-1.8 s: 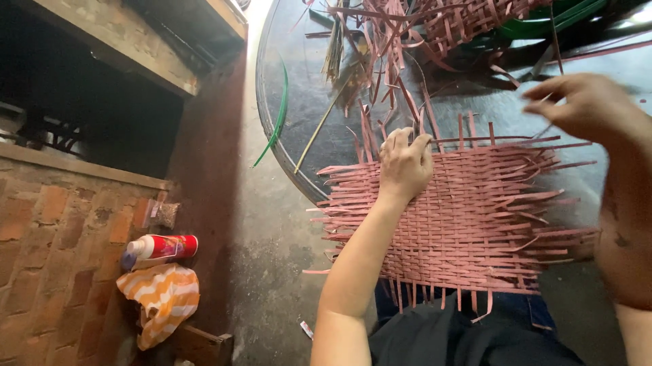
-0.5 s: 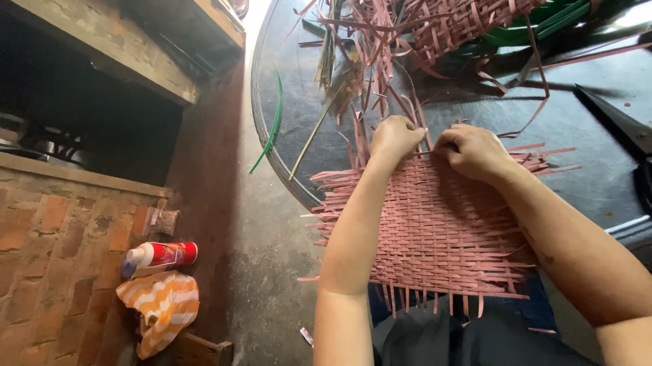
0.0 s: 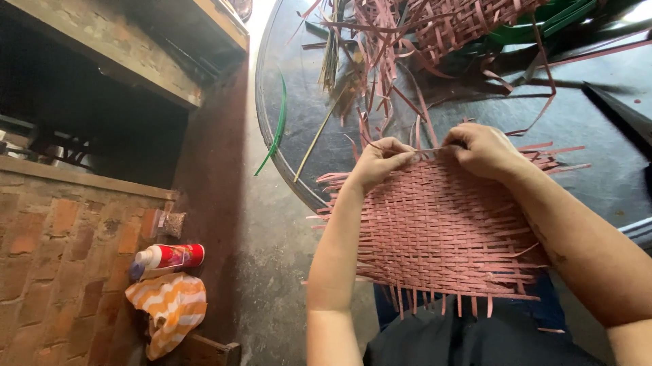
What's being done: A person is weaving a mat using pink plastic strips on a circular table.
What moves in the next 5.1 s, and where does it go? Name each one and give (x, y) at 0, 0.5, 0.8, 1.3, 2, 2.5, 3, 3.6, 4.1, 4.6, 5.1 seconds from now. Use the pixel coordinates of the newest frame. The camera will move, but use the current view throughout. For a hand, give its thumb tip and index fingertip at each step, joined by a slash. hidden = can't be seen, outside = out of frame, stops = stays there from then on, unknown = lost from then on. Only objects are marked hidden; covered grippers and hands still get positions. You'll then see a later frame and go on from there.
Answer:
long pink plastic strip: (444, 149) (442, 151) (445, 143) (476, 138) (464, 153) (462, 151) (430, 153) (425, 154) (422, 155) (415, 157) (411, 155)
left hand: (414, 156)/(412, 152) (408, 156)/(411, 145) (419, 156)/(417, 153) (408, 156)/(408, 163) (415, 149)/(404, 163) (418, 152)/(408, 162) (416, 156)/(409, 159) (410, 140)/(404, 143) (414, 141)/(413, 130) (395, 167)/(396, 161) (391, 157)/(392, 148)
right hand: (448, 148)/(445, 147) (447, 149)/(441, 145) (457, 143)/(447, 138) (513, 132)/(508, 138) (499, 145)/(496, 151) (499, 141)/(497, 147) (430, 163)/(421, 158) (426, 158)/(422, 156) (429, 157)/(423, 155) (427, 156)/(419, 152) (418, 156)/(415, 152)

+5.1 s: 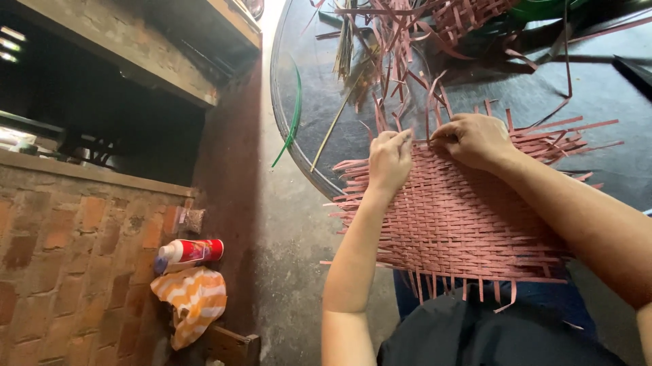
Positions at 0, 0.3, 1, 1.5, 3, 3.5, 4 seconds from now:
long pink plastic strip: (430, 141) (431, 142) (430, 143) (427, 142) (421, 146) (415, 148) (413, 146)
left hand: (410, 144)/(410, 135) (415, 142)/(411, 143) (400, 149)/(398, 152) (391, 145)/(384, 143) (412, 119)/(408, 119) (391, 155)/(390, 151) (394, 146)/(397, 135)
right hand: (438, 142)/(434, 138) (435, 144)/(434, 140) (436, 146)/(433, 138) (435, 146)/(435, 137) (425, 145)/(425, 141) (421, 147)/(422, 144) (419, 146)/(421, 142)

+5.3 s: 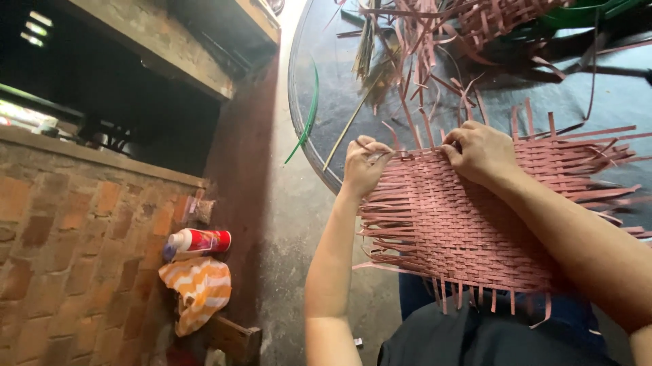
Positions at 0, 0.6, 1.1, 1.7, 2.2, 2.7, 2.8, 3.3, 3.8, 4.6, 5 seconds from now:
left hand: (392, 155)/(390, 154) (397, 168)/(398, 164) (403, 166)/(401, 164) (406, 155)/(406, 140) (406, 156)/(403, 139) (401, 152)/(403, 139) (400, 153)/(403, 140) (398, 160)/(407, 150) (397, 163)/(400, 151) (404, 150)/(406, 157) (397, 158)/(397, 159)
right hand: (443, 149)/(445, 145) (445, 148)/(448, 144) (446, 147)/(448, 144) (445, 150)/(444, 145) (444, 150)/(443, 146) (445, 151)/(448, 143) (445, 151)/(450, 145) (444, 151)/(456, 144) stops

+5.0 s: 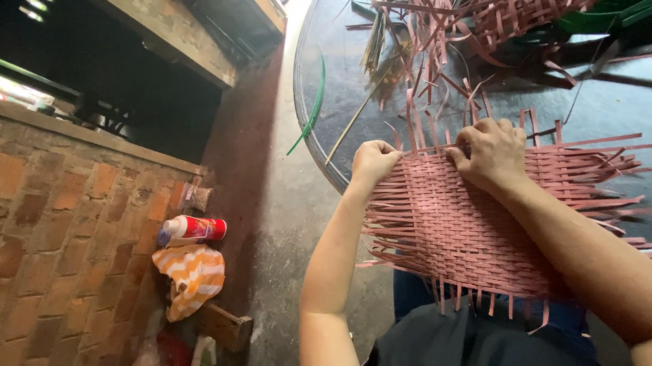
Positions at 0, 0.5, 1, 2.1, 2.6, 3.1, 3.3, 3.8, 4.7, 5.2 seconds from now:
pink woven mat: (481, 218) (481, 217) (481, 218) (497, 218) (488, 218) (491, 217) (489, 220) (483, 220) stops
long pink plastic strip: (442, 147) (442, 149) (441, 150) (474, 146) (471, 146) (470, 147) (460, 148) (459, 148) (470, 145) (483, 143)
left hand: (398, 156)/(398, 157) (389, 161)/(390, 160) (392, 152)/(392, 147) (460, 179)/(444, 145) (470, 171)/(445, 143) (471, 170)/(450, 147) (417, 152)/(414, 144) (401, 153)/(394, 163) (419, 153)/(424, 152) (491, 143)/(490, 141)
right hand: (450, 151)/(459, 143) (449, 150)/(457, 147) (450, 150)/(458, 147) (486, 159)/(500, 137) (486, 162)/(498, 145) (492, 162)/(497, 144) (492, 164)/(498, 145) (490, 162)/(497, 144) (484, 160)/(493, 140) (497, 158)/(501, 150)

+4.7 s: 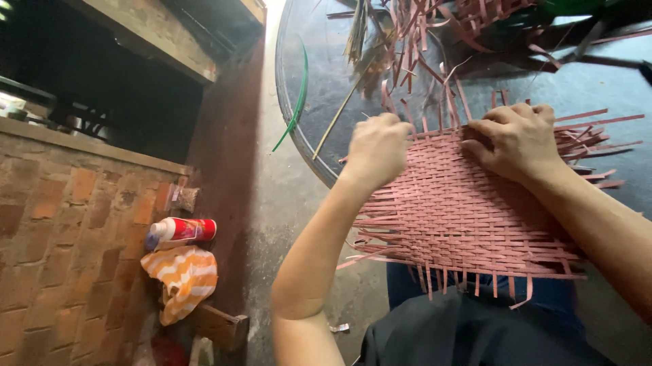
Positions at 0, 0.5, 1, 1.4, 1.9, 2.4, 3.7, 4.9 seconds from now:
long pink plastic strip: (448, 132) (460, 130) (472, 127) (484, 127) (488, 129) (502, 130) (502, 124) (460, 134)
left hand: (399, 142)/(404, 141) (466, 128)/(465, 126) (478, 160)/(466, 125) (482, 158)/(469, 125) (487, 157)/(472, 124) (489, 158)/(475, 126) (484, 159)/(468, 129) (466, 203)/(478, 189)
right hand: (462, 146)/(470, 126) (474, 144)/(478, 135) (491, 124)/(483, 113) (527, 125)/(499, 98) (516, 129)/(515, 122) (553, 109)/(530, 97) (529, 128)/(515, 125) (476, 153)/(479, 129)

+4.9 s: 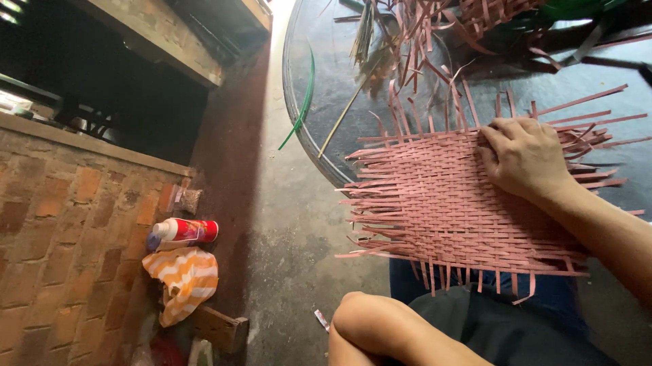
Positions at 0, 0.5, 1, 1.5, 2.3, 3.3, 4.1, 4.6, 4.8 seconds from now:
pink woven mat: (469, 199) (465, 198) (467, 199) (465, 201) (469, 204) (466, 192) (472, 175) (466, 176) (459, 177)
left hand: (470, 195)/(481, 182) (375, 142)/(378, 136) (377, 141)/(383, 141) (369, 149)/(378, 155) (365, 155)/(369, 163) (464, 156)/(444, 121) (458, 144)/(446, 109) (453, 140)/(436, 111) (421, 138)/(394, 120)
right hand: (479, 151)/(483, 127) (480, 148)/(481, 128) (478, 148)/(480, 129) (476, 154)/(482, 126) (475, 157)/(483, 126) (475, 138)/(477, 115) (467, 133)/(466, 105) (466, 131)/(464, 108) (465, 129)/(466, 111)

